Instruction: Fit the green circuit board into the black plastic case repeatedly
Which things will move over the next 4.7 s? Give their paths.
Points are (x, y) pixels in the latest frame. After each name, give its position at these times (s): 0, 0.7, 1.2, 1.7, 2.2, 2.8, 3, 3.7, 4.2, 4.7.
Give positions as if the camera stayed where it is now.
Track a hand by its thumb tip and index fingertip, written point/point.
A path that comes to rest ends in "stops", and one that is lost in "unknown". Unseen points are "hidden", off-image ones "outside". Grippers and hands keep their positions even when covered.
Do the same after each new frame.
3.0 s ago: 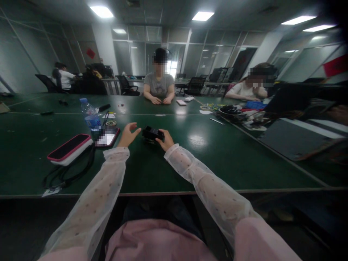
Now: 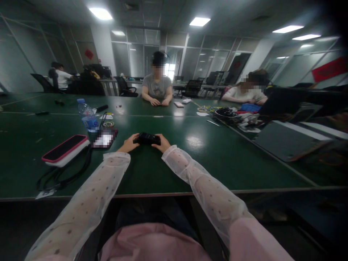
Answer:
black plastic case: (148, 138) (164, 131) (160, 135) (160, 136) (161, 135) (161, 135) (161, 136) (150, 134) (147, 139) (147, 139)
right hand: (152, 146)/(155, 136) (164, 136)/(170, 131) (161, 141)/(166, 135) (157, 143)/(163, 135) (159, 138)/(164, 134) (161, 139)/(164, 133) (162, 140)/(166, 134) (154, 139)/(157, 130) (153, 142)/(155, 132) (152, 144)/(155, 133)

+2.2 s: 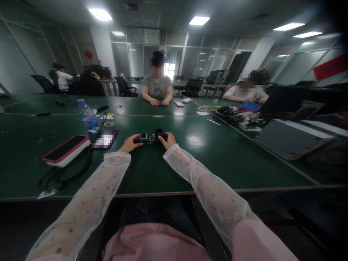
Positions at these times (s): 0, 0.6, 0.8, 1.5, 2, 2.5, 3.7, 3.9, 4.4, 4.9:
black plastic case: (161, 135) (161, 135) (162, 135) (150, 134) (147, 138) (148, 138) (152, 135) (157, 131) (159, 135) (159, 135)
right hand: (159, 137)/(164, 134) (161, 139)/(165, 133) (162, 139)/(167, 133) (155, 139)/(157, 129) (153, 142)/(156, 131) (153, 144)/(156, 133) (155, 141)/(159, 133) (158, 137)/(164, 129) (162, 141)/(165, 133) (161, 139)/(164, 133)

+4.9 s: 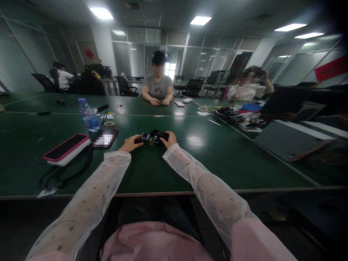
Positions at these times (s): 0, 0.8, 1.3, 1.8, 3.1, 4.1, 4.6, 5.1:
black plastic case: (160, 135) (160, 135) (160, 135) (161, 134) (149, 137) (149, 139) (151, 137) (166, 130)
right hand: (161, 139)/(165, 133) (162, 139)/(165, 133) (162, 140)/(165, 133) (164, 139)/(168, 132) (154, 141)/(157, 133) (153, 145)/(156, 134) (154, 143)/(157, 134) (166, 135)/(172, 128)

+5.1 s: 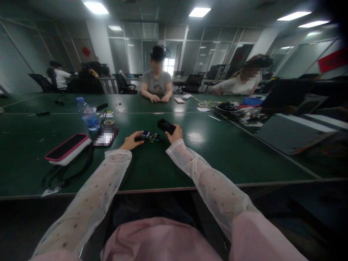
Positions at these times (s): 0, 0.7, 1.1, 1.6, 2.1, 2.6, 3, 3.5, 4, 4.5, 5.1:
black plastic case: (166, 127) (163, 132) (162, 132) (161, 133) (161, 133) (161, 133) (161, 133) (162, 132) (154, 131) (151, 134) (150, 137)
right hand: (167, 132)/(172, 125) (163, 138)/(168, 130) (163, 139)/(167, 131) (161, 139)/(166, 132) (159, 140)/(165, 130) (159, 140)/(165, 130) (159, 140)/(164, 129) (164, 138)/(169, 130) (157, 136)/(161, 127) (155, 141)/(158, 130) (155, 143)/(157, 132)

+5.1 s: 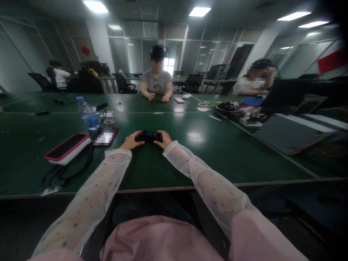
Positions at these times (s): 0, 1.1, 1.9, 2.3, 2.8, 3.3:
black plastic case: (150, 136) (150, 136) (150, 136) (152, 134) (163, 129) (162, 131)
right hand: (155, 142)/(157, 132) (155, 143)/(156, 132) (155, 143)/(156, 132) (155, 140)/(158, 131) (164, 134)/(169, 128) (163, 137)/(167, 130)

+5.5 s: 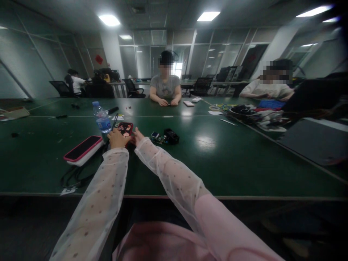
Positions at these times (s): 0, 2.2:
left hand: (130, 136)/(119, 129) (115, 112)/(113, 113)
right hand: (136, 127)/(130, 130) (128, 141)/(124, 140)

